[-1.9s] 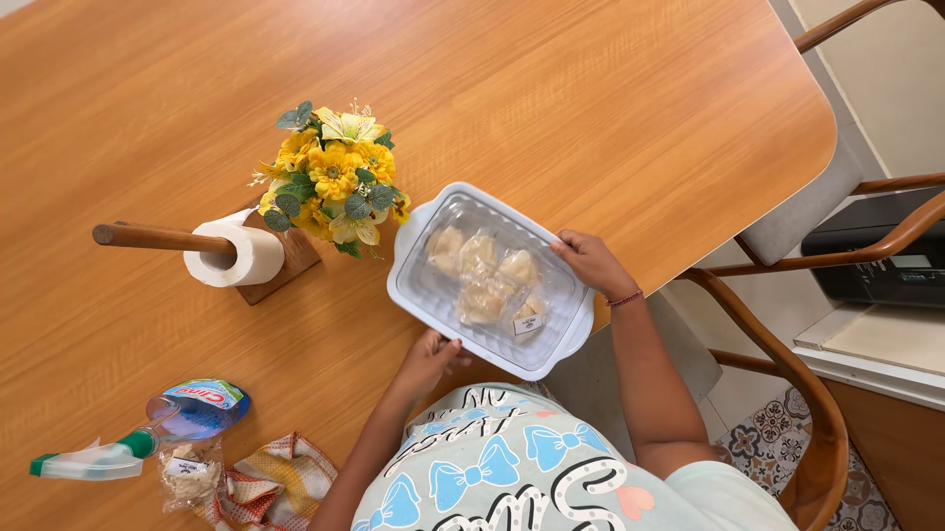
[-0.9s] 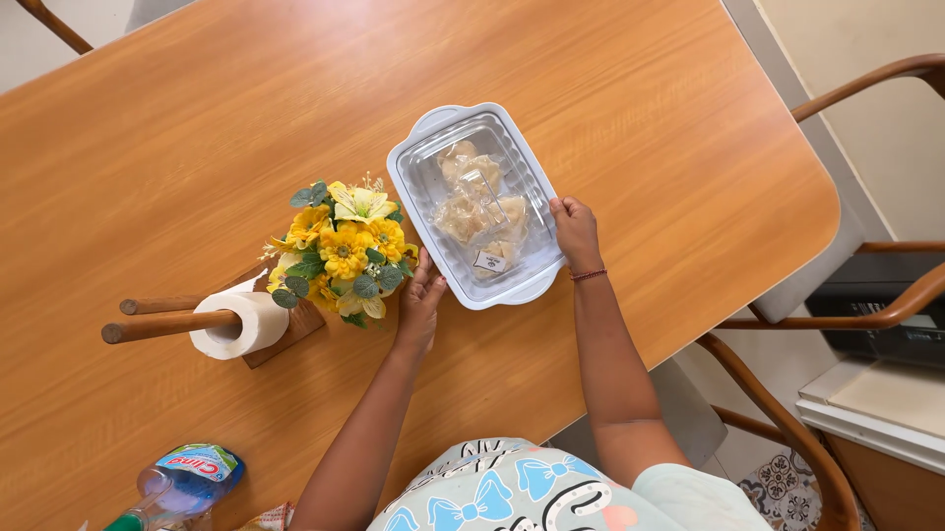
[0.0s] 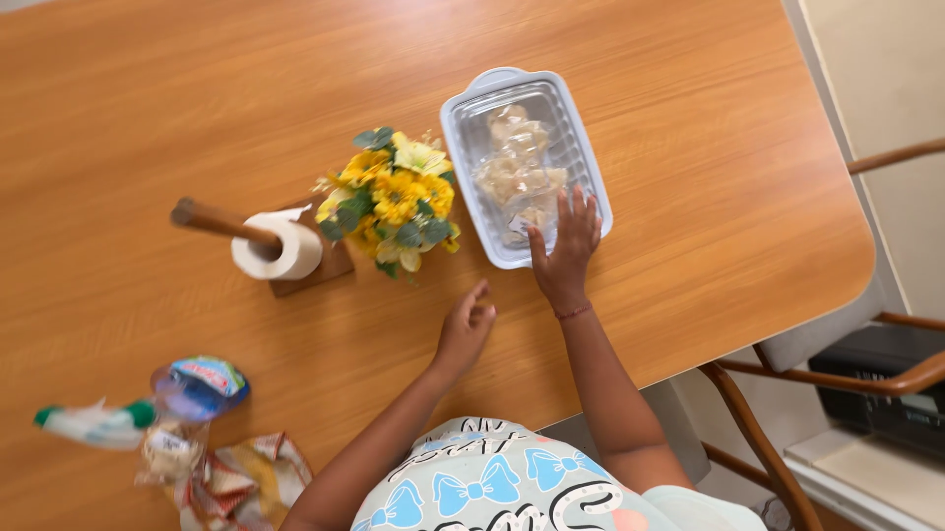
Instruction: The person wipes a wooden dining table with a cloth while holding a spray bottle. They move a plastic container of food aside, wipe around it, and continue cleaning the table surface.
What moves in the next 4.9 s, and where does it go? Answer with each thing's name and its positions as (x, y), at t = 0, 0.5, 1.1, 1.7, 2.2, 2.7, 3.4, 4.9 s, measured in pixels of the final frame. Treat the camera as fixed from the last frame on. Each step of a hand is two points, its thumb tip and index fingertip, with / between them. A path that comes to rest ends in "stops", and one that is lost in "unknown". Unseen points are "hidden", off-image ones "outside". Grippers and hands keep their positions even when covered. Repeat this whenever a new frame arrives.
pale blue lidded food container: (526, 168) (501, 216) stops
orange and white checked cloth: (244, 484) (244, 484) (279, 456) (364, 327) (283, 408) (356, 443) (453, 322) (253, 395)
blue spray bottle with green nozzle: (162, 406) (162, 406) (162, 406) (162, 406) (162, 406) (162, 406) (152, 395) outside
small clear food packet: (171, 451) (171, 451) (191, 416) (191, 457) (157, 476) (203, 475) (199, 388) outside
left hand: (493, 309)/(486, 280) (372, 411)/(368, 385) (215, 427)/(141, 415) (199, 472)/(172, 447) (168, 487)/(141, 469) (214, 489)/(190, 464) (215, 402)/(191, 379) outside
right hand: (530, 226)/(560, 191) (398, 385)/(387, 348) (260, 526)/(226, 500) (354, 368)/(365, 325) (290, 438)/(269, 423) (340, 464)/(331, 437) (468, 346)/(464, 321) (251, 434)/(233, 415)

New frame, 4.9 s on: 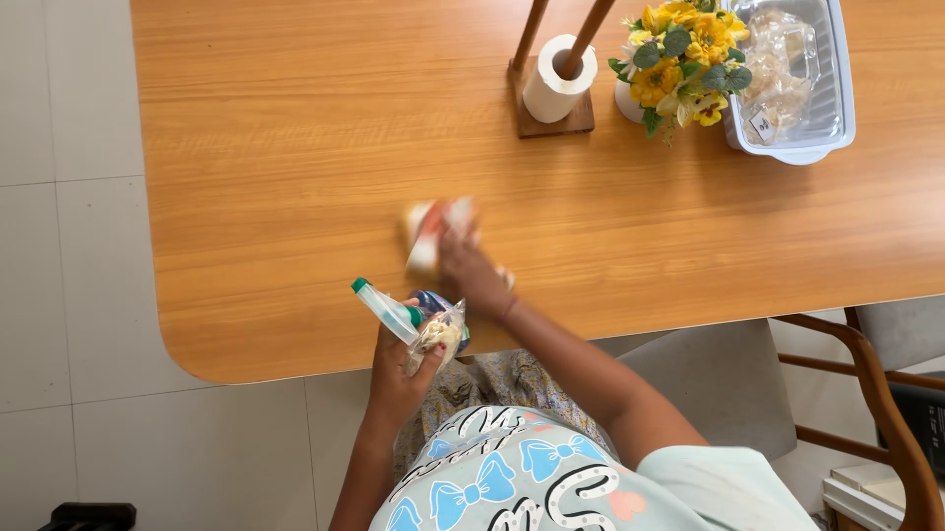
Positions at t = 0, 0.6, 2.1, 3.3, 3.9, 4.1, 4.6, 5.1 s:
orange and white checked cloth: (442, 236) (417, 208) (112, 75) (308, 276) (599, 258) (731, 278) (580, 244) (773, 234)
blue spray bottle with green nozzle: (413, 316) (326, 307) (18, 165) (214, 191) (460, 255) (523, 269) (567, 269) (573, 265)
small clear food packet: (440, 335) (364, 319) (69, 198) (232, 231) (464, 284) (524, 293) (567, 287) (573, 283)
left hand: (441, 346)/(436, 315) (365, 340)/(358, 312) (75, 206)/(66, 172) (230, 241)/(227, 179) (454, 290)/(460, 266) (519, 300)/(519, 269) (568, 291)/(560, 258) (570, 290)/(560, 253)
right hand: (444, 265)/(436, 241) (408, 252)/(396, 229) (143, 72)/(133, 72) (290, 279)/(276, 265) (586, 275)/(605, 248) (712, 300)/(738, 275) (564, 269)/(573, 244) (750, 235)/(765, 229)

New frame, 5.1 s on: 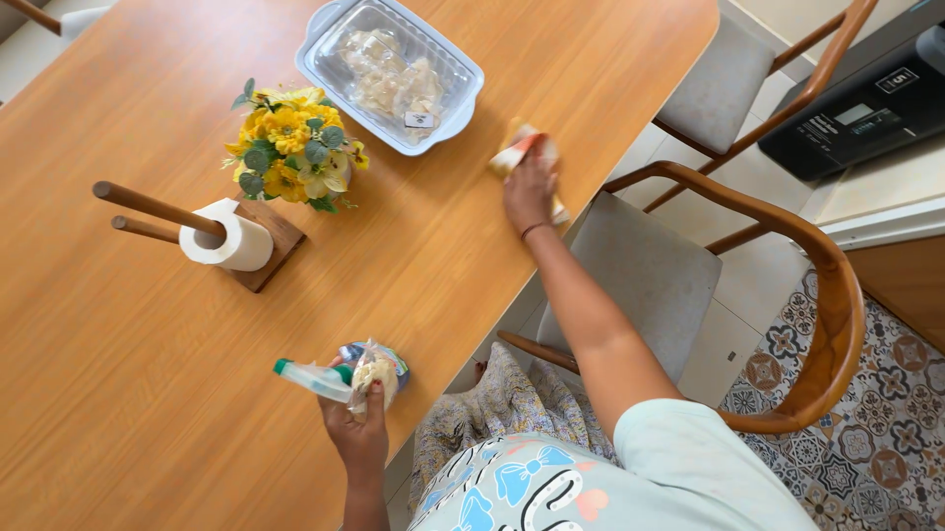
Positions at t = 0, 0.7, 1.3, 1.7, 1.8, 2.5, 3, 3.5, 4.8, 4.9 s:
orange and white checked cloth: (526, 162) (408, 272) (431, 274) (441, 279) (441, 279) (421, 293) (511, 202) (486, 223) (466, 255) (426, 311)
blue spray bottle with green nozzle: (347, 375) (319, 349) stops
small clear food packet: (374, 376) (362, 348) (404, 372) (425, 364) (425, 349) (381, 406) (377, 424) (373, 415) (372, 388) (372, 385)
left hand: (374, 385)/(342, 364) (369, 356)/(354, 336) (404, 377)/(395, 359) (412, 376)/(403, 348) (409, 384)/(398, 353) (364, 415)/(349, 395) (343, 417)/(354, 406) (356, 375)/(326, 372) (346, 344)/(304, 340) (344, 345)/(312, 339)
right hand: (510, 178)/(517, 164) (413, 300)/(403, 266) (430, 302)/(426, 280) (430, 347)/(417, 319) (440, 333)/(432, 316) (424, 317)/(408, 293) (508, 224)/(510, 200) (525, 221)/(499, 211) (492, 262)/(479, 248) (440, 325)/(431, 304)

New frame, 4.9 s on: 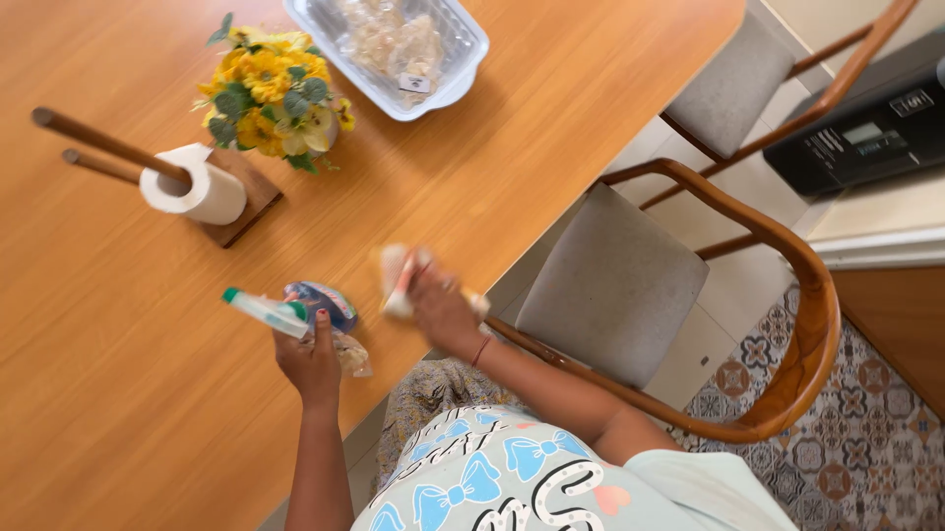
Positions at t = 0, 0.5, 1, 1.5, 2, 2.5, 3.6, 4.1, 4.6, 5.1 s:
orange and white checked cloth: (413, 283) (467, 190) (351, 298) (210, 504) (334, 275) (170, 462) (183, 352) (172, 506) (81, 513) (27, 487)
blue spray bottle with green nozzle: (301, 310) (306, 402) (240, 525) outside outside outside outside outside outside outside
small clear food packet: (350, 354) (360, 445) outside outside outside outside outside outside outside outside
left hand: (324, 309)/(291, 299) (347, 393)/(320, 383) (292, 497)/(261, 488) outside outside outside outside outside outside outside
right hand: (427, 299)/(419, 277) (459, 227)/(459, 198) (366, 323)/(353, 303) (235, 512)/(207, 494) (333, 313)/(333, 279) (195, 485)/(169, 466) (195, 390)/(175, 360) outside/(174, 530) outside (20, 526)/outside

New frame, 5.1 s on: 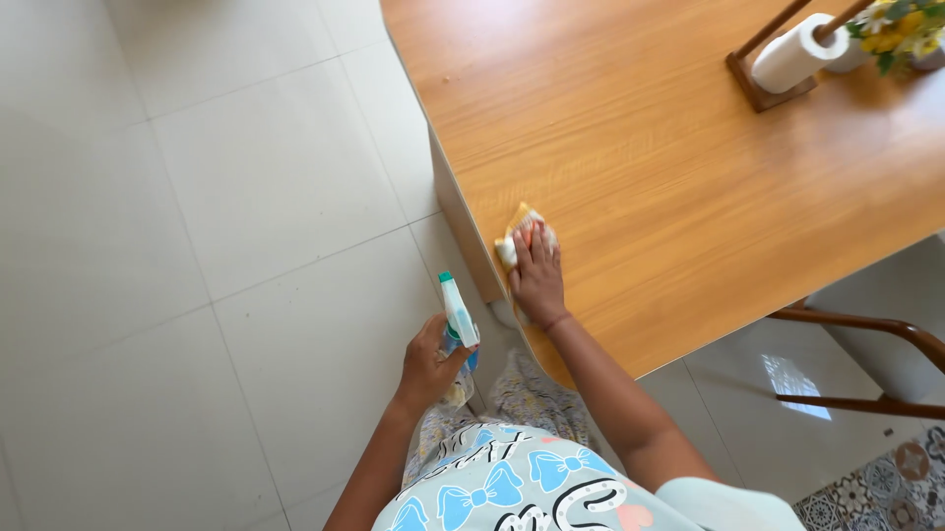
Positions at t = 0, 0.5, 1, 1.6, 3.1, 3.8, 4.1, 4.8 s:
orange and white checked cloth: (526, 239) (489, 173) (477, 44) (471, 108) (484, 56) (527, 99) (510, 136) (498, 216)
blue spray bottle with green nozzle: (459, 327) (439, 272) (414, 153) (415, 140) (409, 124) (425, 162) (429, 186) (446, 302)
small clear food packet: (458, 388) (419, 312) (394, 190) (389, 169) (381, 156) (395, 196) (400, 219) (505, 302)
left hand: (477, 343)/(458, 312) (450, 268)/(435, 235) (421, 147)/(405, 133) (424, 124)/(416, 116) (417, 111)/(410, 101) (432, 155)/(426, 137) (437, 178)/(431, 157) (454, 293)/(454, 260)
right hand: (512, 266)/(513, 231) (477, 200)/(479, 165) (460, 72)/(463, 39) (462, 125)/(465, 96) (472, 79)/(472, 48) (507, 118)/(520, 90) (498, 157)/(502, 126) (480, 238)/(488, 207)

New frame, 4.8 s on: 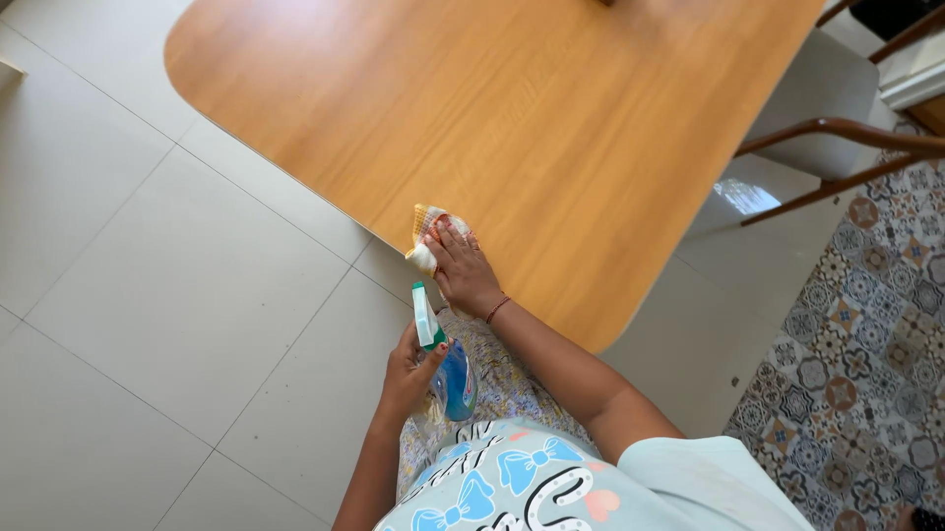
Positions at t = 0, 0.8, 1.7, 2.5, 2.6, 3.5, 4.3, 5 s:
orange and white checked cloth: (439, 240) (639, 248) (697, 106) outside outside (731, 16) outside outside
blue spray bottle with green nozzle: (443, 358) (686, 300) (739, 122) (759, 2) outside (802, 27) outside outside
small clear food packet: (498, 331) (678, 353) (722, 160) (775, 37) (786, 31) (806, 59) outside outside
left hand: (446, 348)/(425, 312) (694, 282)/(673, 260) (749, 107)/(735, 98) outside outside (814, 9)/(772, 3) outside outside
right hand: (434, 270)/(424, 238) (629, 275)/(617, 250) (698, 119)/(686, 97) outside outside (731, 28)/(721, 2) outside outside

